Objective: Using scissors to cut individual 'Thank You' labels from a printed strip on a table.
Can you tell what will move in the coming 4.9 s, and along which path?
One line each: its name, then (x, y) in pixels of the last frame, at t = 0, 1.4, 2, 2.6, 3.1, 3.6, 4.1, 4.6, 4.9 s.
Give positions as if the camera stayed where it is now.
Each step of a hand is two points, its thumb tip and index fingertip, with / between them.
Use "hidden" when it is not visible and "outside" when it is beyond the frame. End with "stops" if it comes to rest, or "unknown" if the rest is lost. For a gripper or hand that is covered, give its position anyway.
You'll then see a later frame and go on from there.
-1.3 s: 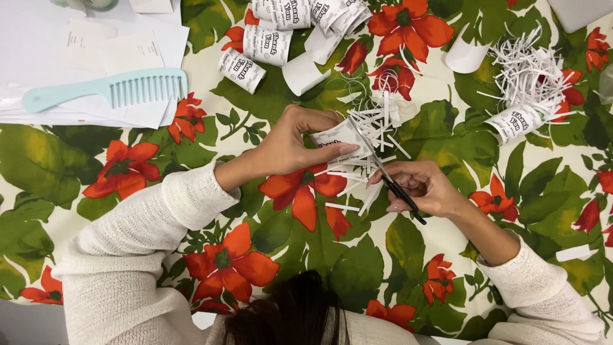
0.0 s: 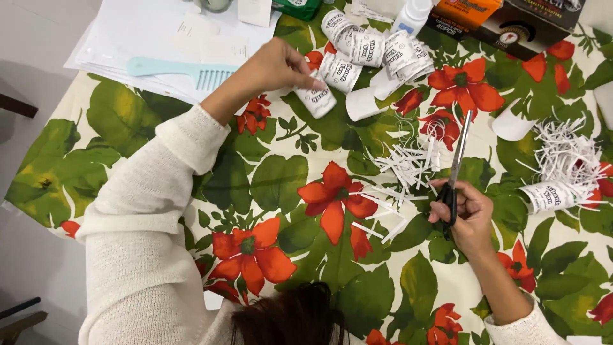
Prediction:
black-handled scissors: (452, 184) (441, 215) (434, 221) (430, 219) (425, 216) (422, 215) (439, 204) (431, 199) (428, 197)
small curled Thank You label: (317, 99) (308, 111) stops
curled Thank You label: hidden (407, 158) (399, 168) (399, 170) (399, 170) (396, 174) (390, 133) (424, 126) (419, 128)
left hand: (326, 86)/(311, 87) (386, 171)/(400, 169) (393, 178)/(406, 179) (395, 177)/(410, 178) (396, 178)/(409, 178) (393, 184)/(406, 185) (395, 158)/(401, 114) (426, 151)/(429, 95) (423, 152)/(425, 99)
right hand: (431, 205)/(434, 187) (438, 251)/(426, 213) (432, 253)/(421, 214) (425, 251)/(417, 215) (421, 246)/(418, 217) (413, 242)/(413, 216) (418, 228)/(416, 193) (410, 226)/(411, 199) (408, 224)/(410, 198)

